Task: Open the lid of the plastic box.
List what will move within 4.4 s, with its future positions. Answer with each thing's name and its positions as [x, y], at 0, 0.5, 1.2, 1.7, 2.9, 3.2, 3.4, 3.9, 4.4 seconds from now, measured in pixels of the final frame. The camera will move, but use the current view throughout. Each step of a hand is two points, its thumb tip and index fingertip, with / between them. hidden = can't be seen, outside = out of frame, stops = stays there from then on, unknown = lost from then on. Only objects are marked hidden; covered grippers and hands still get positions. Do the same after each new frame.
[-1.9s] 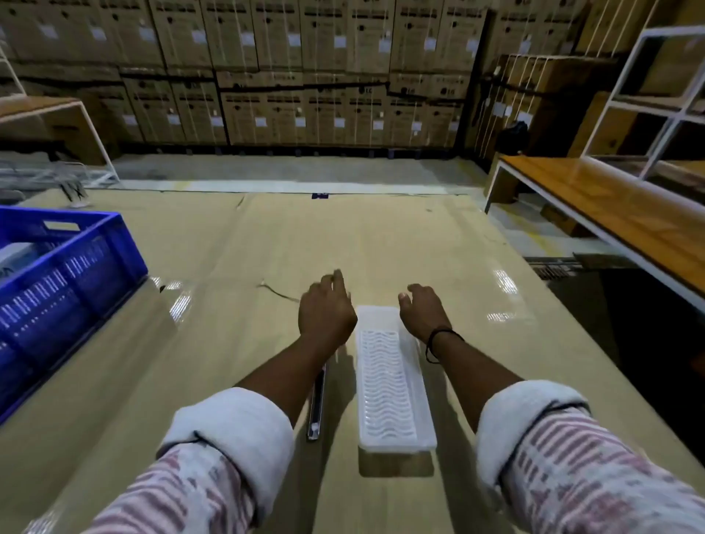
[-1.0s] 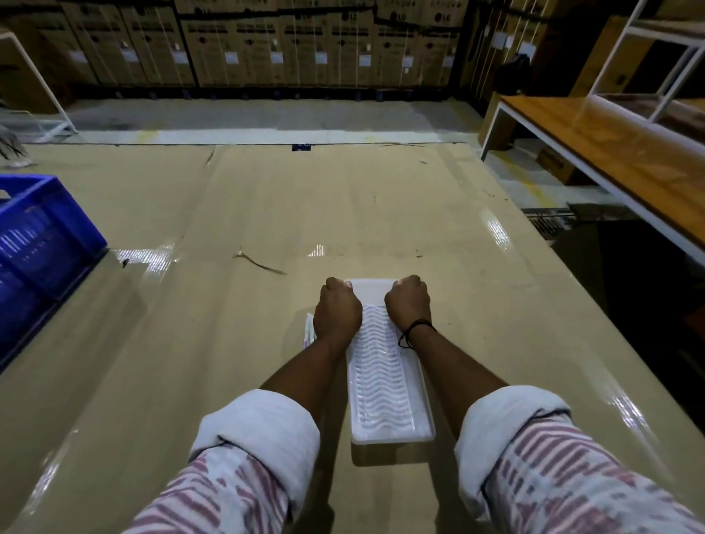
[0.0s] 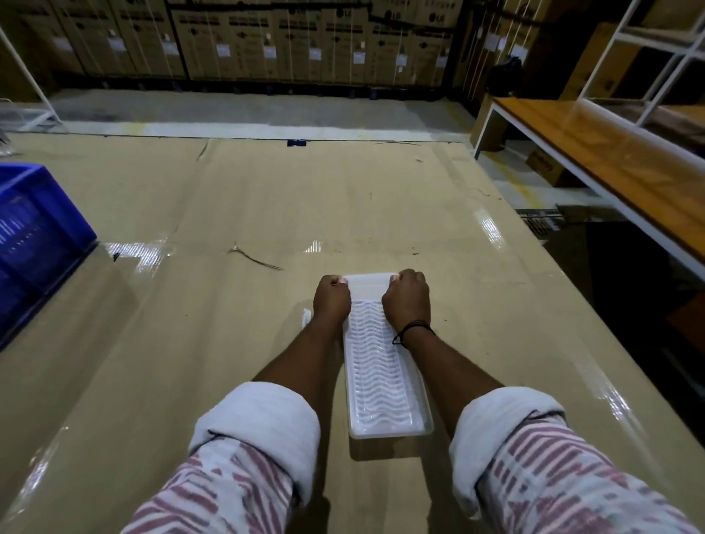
left hand: [340, 281]/[342, 285] [339, 278]/[342, 284] [371, 354]/[374, 331] [372, 353]/[376, 330] [366, 362]/[383, 329] [368, 351]/[377, 329] [371, 350]/[377, 322] [347, 339]/[362, 332] [358, 341]/[362, 331]
right hand: [397, 278]/[400, 281] [398, 277]/[402, 277] [351, 430]/[364, 402] [359, 425]/[371, 424] [402, 445]/[407, 422] [354, 431]/[371, 419] [361, 420]/[376, 423] [356, 421]/[370, 406] [438, 396]/[437, 371]

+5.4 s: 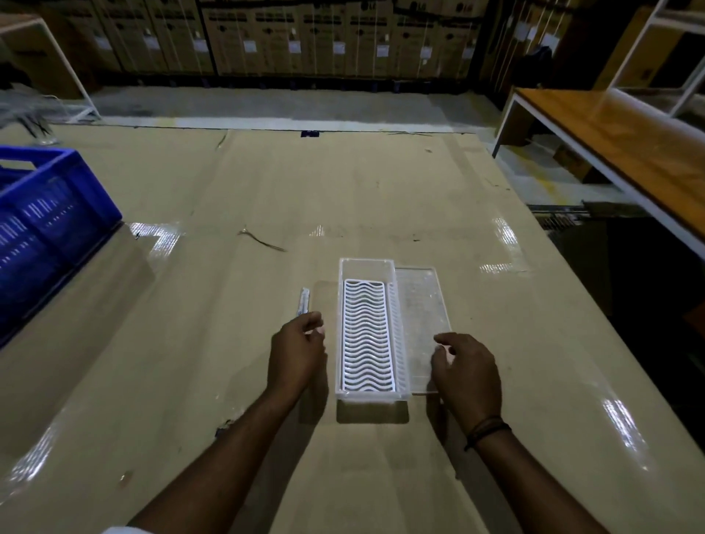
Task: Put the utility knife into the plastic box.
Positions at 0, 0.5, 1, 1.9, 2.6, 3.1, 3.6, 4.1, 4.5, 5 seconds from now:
utility knife: [302, 312] [291, 328] [288, 328] [298, 299] [336, 218] [353, 204] [349, 212] [349, 225] [348, 230] [349, 235]
left hand: [318, 330]/[316, 316] [304, 346]/[285, 346] [297, 351]/[292, 356] [322, 304]/[320, 324] [368, 266]/[346, 230] [383, 303]/[355, 190] [378, 299]/[350, 195] [376, 305]/[348, 190] [373, 307]/[347, 192] [371, 311]/[349, 196]
right hand: [437, 348]/[433, 336] [352, 328]/[348, 322] [347, 335]/[344, 328] [339, 298]/[332, 300] [356, 198]/[347, 212] [369, 187]/[358, 197] [364, 203]/[357, 191] [362, 227]/[365, 184] [363, 239]/[368, 183] [361, 249]/[370, 188]

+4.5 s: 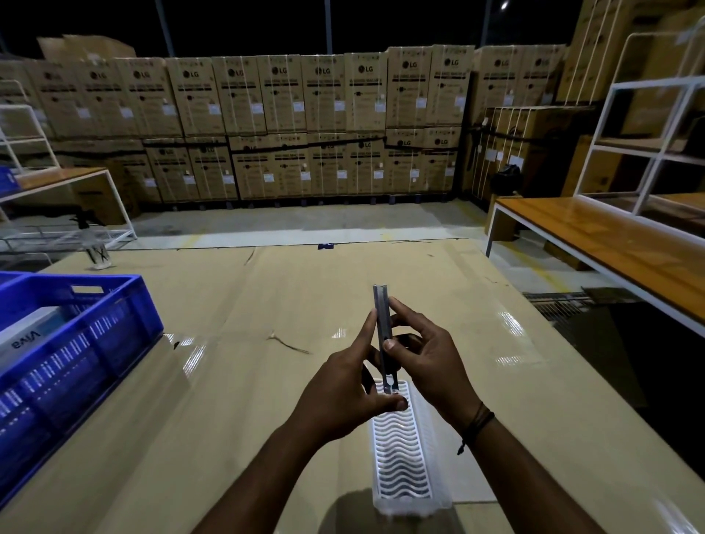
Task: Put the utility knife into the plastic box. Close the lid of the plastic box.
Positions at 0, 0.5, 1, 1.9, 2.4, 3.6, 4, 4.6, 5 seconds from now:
translucent plastic box with hinged lid: [403, 439] [403, 439] [403, 439] [397, 432] [396, 432] [400, 431] stops
utility knife: [386, 338] [385, 342] [390, 367] [388, 421] [389, 422] [395, 430] stops
left hand: [407, 403]/[377, 305] [405, 407]/[379, 308] [409, 437]/[381, 335] [374, 455]/[363, 398] [371, 457]/[361, 406] [372, 452]/[363, 425] [381, 455]/[367, 425] [380, 452]/[378, 426] [366, 456]/[381, 426]
right hand: [391, 342]/[392, 297] [390, 351]/[394, 300] [394, 379]/[394, 327] [388, 433]/[380, 414] [389, 437]/[389, 407] [434, 452]/[476, 439] [458, 426]/[456, 417] [380, 430]/[386, 408] [369, 433]/[382, 407]

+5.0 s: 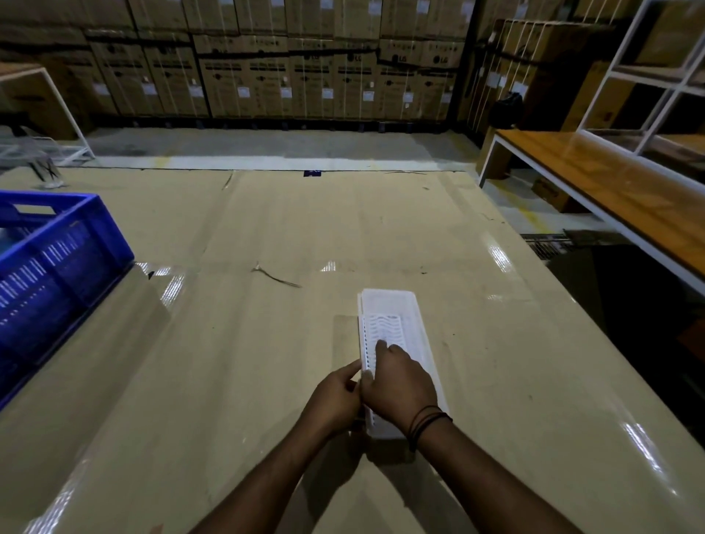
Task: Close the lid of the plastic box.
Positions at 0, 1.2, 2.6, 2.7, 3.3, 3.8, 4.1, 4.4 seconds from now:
left hand: [360, 387]/[376, 360] [375, 385]/[368, 353] [378, 338]/[360, 308] [381, 340]/[360, 309] [371, 309]/[359, 283] [370, 309]/[358, 283] [372, 308]/[359, 283] [372, 316]/[362, 291]
right hand: [365, 367]/[378, 342] [416, 365]/[422, 355] [402, 335]/[414, 311] [401, 337]/[413, 312] [397, 307]/[410, 286] [397, 308]/[411, 286] [399, 308]/[411, 288] [409, 314]/[411, 306]

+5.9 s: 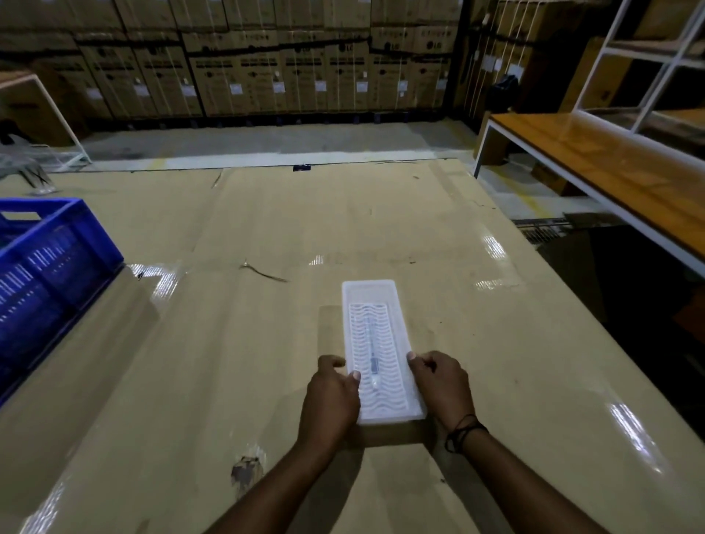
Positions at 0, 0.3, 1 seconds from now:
left hand: [354, 368]/[341, 361] [356, 367]/[346, 371] [351, 381]/[359, 416]
right hand: [413, 352]/[417, 373] [411, 350]/[422, 376] [410, 367]/[413, 371]

